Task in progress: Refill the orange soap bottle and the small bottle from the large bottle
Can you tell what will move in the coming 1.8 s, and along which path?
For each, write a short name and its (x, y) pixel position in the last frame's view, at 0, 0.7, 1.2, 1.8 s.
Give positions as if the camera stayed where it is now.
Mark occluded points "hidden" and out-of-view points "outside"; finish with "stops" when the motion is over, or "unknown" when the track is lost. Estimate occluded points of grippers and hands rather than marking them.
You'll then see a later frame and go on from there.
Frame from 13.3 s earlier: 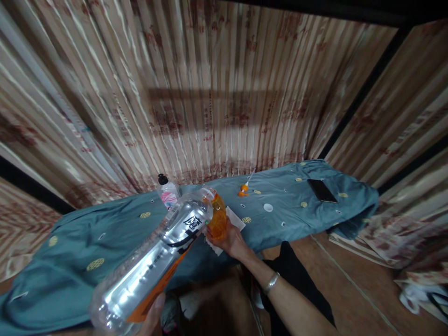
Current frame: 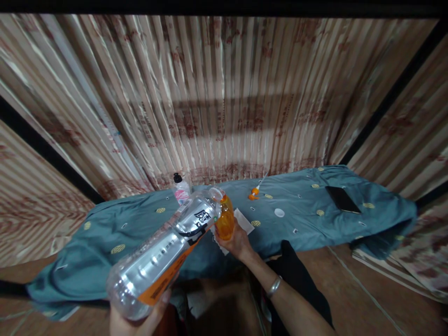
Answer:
large clear bottle with silver and orange label: (166, 254) (172, 252) stops

